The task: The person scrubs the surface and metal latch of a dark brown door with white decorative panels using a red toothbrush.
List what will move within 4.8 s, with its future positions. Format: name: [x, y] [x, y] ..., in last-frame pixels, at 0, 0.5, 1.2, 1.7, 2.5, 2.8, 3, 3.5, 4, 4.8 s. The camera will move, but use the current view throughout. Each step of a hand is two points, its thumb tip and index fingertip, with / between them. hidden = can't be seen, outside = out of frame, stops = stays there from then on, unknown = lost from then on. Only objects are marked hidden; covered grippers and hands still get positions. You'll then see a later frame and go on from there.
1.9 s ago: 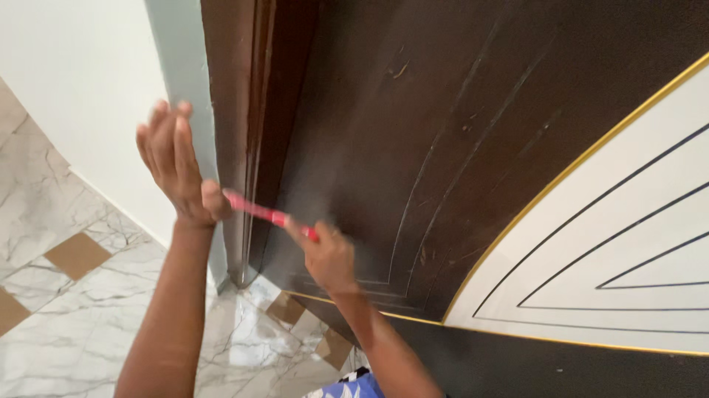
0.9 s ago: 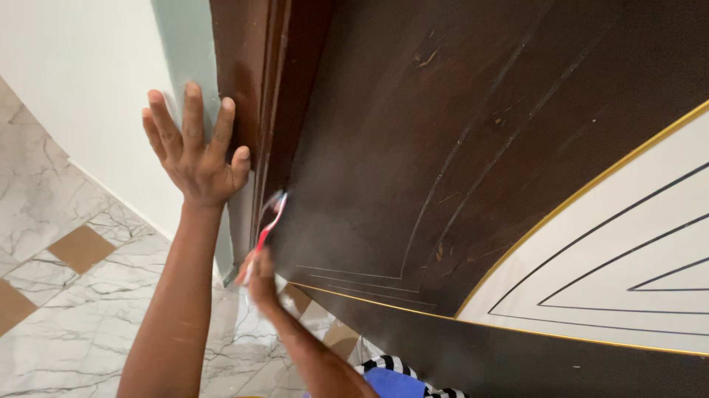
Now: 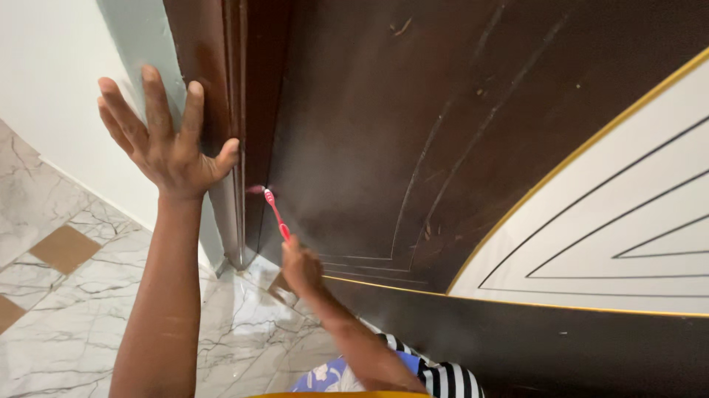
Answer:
red toothbrush: [280, 222] [302, 251] [398, 269] [416, 271] [430, 229] [415, 194] [394, 228] [394, 186] [419, 105] [429, 64]
left hand: [233, 136]/[198, 81] [246, 137]/[202, 81] [246, 143]/[201, 119] [236, 148]/[201, 127] [250, 142]/[220, 115] [276, 119]/[266, 81] [257, 94]/[249, 54] [253, 88]/[293, 66] [256, 85]/[288, 67] [233, 87]/[274, 64]
right hand: [287, 248]/[293, 247] [315, 262]/[315, 256] [414, 284]/[422, 283] [435, 281]/[442, 283] [452, 266]/[462, 257] [418, 238]/[423, 247] [392, 246]/[399, 256] [384, 214]/[390, 223] [397, 171]/[402, 186] [407, 131]/[419, 138]

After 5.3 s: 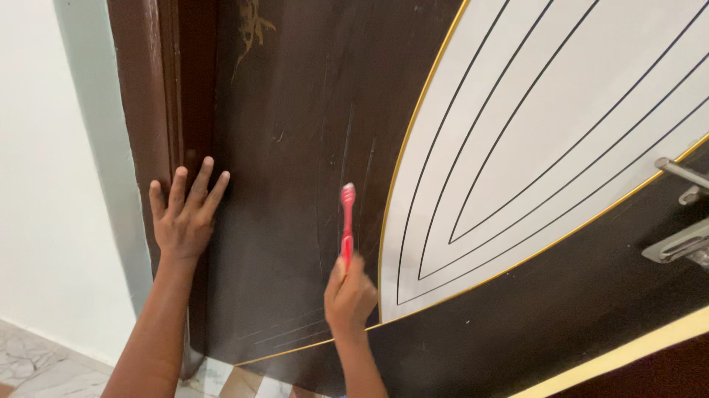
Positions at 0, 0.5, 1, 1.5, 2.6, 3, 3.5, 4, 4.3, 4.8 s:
red toothbrush: [348, 228] [350, 172] [345, 189] [351, 149] [348, 227] [349, 236] [349, 246] [354, 288] [354, 283] [358, 305]
right hand: [339, 259]/[349, 254] [347, 220]/[355, 192] [342, 222]/[353, 192] [346, 204]/[356, 177] [345, 261]/[352, 240] [344, 273]/[351, 251] [349, 285]/[354, 265] [351, 318]/[357, 299] [353, 319]/[357, 301] [358, 335]/[361, 314]

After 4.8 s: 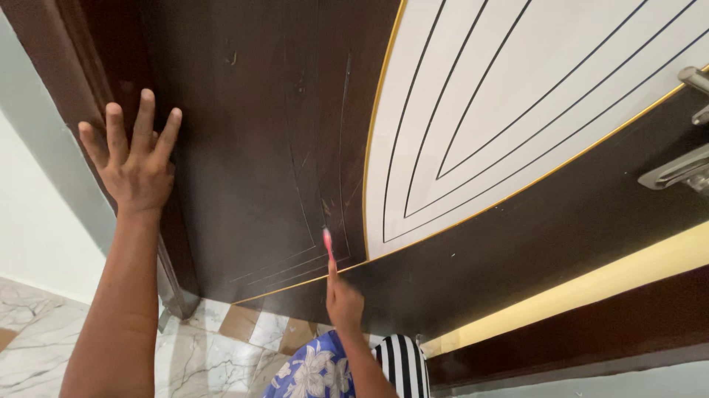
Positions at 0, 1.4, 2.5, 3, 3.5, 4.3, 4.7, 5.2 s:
red toothbrush: [330, 251] [330, 111] [335, 111] [324, 154] [325, 154] [331, 229] [331, 219] [316, 180]
left hand: [146, 129]/[171, 113] [119, 136]/[155, 114] [118, 129]/[157, 107] [114, 128]/[154, 105] [108, 128]/[153, 105] [125, 123]/[156, 104] [134, 123]/[160, 102] [130, 123]/[156, 106]
right hand: [330, 278]/[332, 259] [324, 171]/[335, 143] [323, 169]/[335, 141] [315, 190]/[327, 161] [319, 191]/[330, 164] [328, 249]/[335, 229] [329, 238]/[334, 221] [321, 222]/[325, 201]

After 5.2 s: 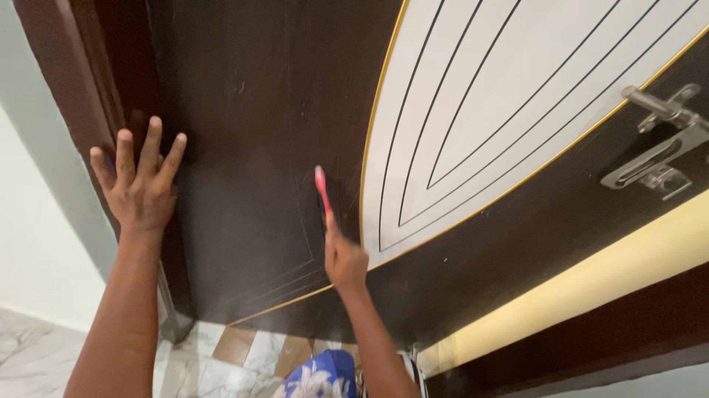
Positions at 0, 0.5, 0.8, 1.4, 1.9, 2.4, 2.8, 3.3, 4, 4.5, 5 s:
red toothbrush: [325, 198] [344, 224] [343, 231] [349, 269] [349, 275] [313, 250] [313, 238] [303, 206] [307, 217] [311, 222] [303, 212]
left hand: [155, 151]/[178, 134] [157, 151]/[182, 130] [150, 148]/[180, 129] [146, 140]/[174, 120] [145, 139]/[170, 119] [154, 138]/[178, 121] [155, 140]/[179, 125] [158, 142]/[180, 126] [162, 143]/[185, 124] [158, 138]/[183, 122] [154, 138]/[176, 121]
right hand: [331, 239]/[335, 218] [342, 262]/[347, 243] [342, 263]/[348, 244] [347, 297]/[352, 279] [351, 301]/[354, 280] [329, 283]/[324, 259] [312, 272]/[317, 249] [297, 252]/[307, 228] [304, 258]/[312, 235] [310, 260]/[316, 235] [305, 242]/[310, 216]

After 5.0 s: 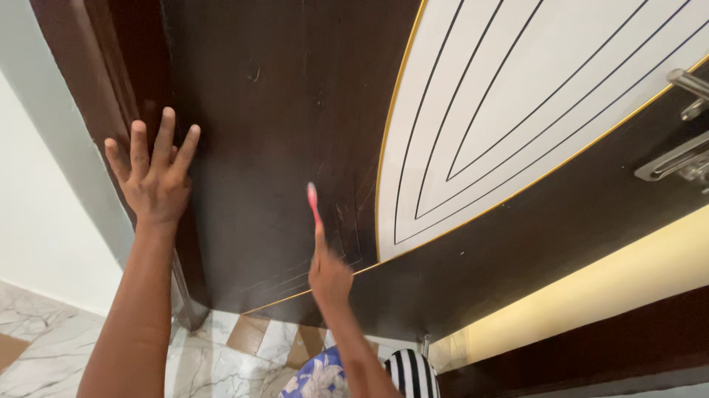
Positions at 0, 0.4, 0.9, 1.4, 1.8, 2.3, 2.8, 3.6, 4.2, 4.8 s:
red toothbrush: [316, 211] [315, 162] [329, 241] [333, 276] [337, 279] [340, 262] [354, 252] [317, 270] [317, 275] [293, 288]
left hand: [172, 139]/[194, 122] [171, 139]/[197, 119] [181, 141]/[205, 122] [180, 143]/[203, 123] [180, 149]/[203, 125] [169, 151]/[202, 133] [175, 153]/[200, 137] [171, 156]/[201, 139] [180, 154]/[207, 133] [185, 152]/[208, 132]
right hand: [317, 241]/[323, 215] [315, 215]/[323, 187] [332, 277]/[336, 250] [332, 300]/[336, 277] [347, 308]/[346, 285] [367, 267]/[366, 258] [370, 254]/[374, 252] [342, 264]/[348, 268] [327, 280]/[335, 284] [307, 290]/[312, 294]

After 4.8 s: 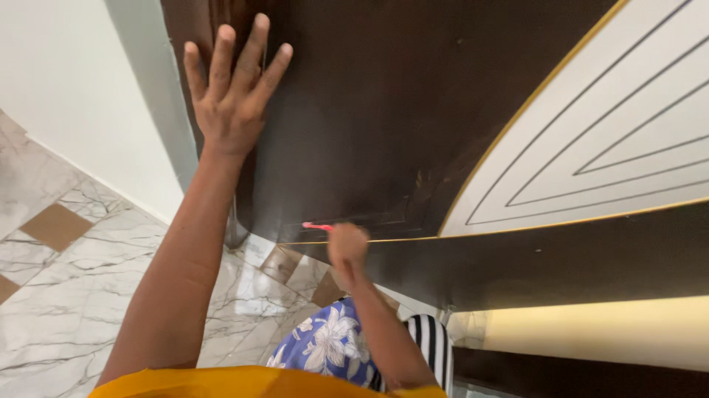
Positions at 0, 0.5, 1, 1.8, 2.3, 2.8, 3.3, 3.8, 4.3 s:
red toothbrush: [320, 227] [303, 227] [299, 232] [305, 232] [302, 230] [294, 228] [290, 226] [399, 220] [287, 221]
left hand: [255, 59]/[288, 39] [255, 59]/[290, 39] [256, 59]/[291, 39] [249, 54]/[281, 34] [249, 52]/[284, 31] [248, 54]/[280, 32] [246, 52]/[281, 32] [240, 52]/[273, 30] [248, 46]/[275, 26]
right hand: [333, 232]/[337, 237] [314, 231]/[317, 236] [312, 240]/[316, 241] [315, 239]/[319, 240] [313, 239]/[316, 239] [304, 236]/[308, 237] [302, 230]/[310, 235] [408, 232]/[421, 239] [297, 225]/[306, 230]

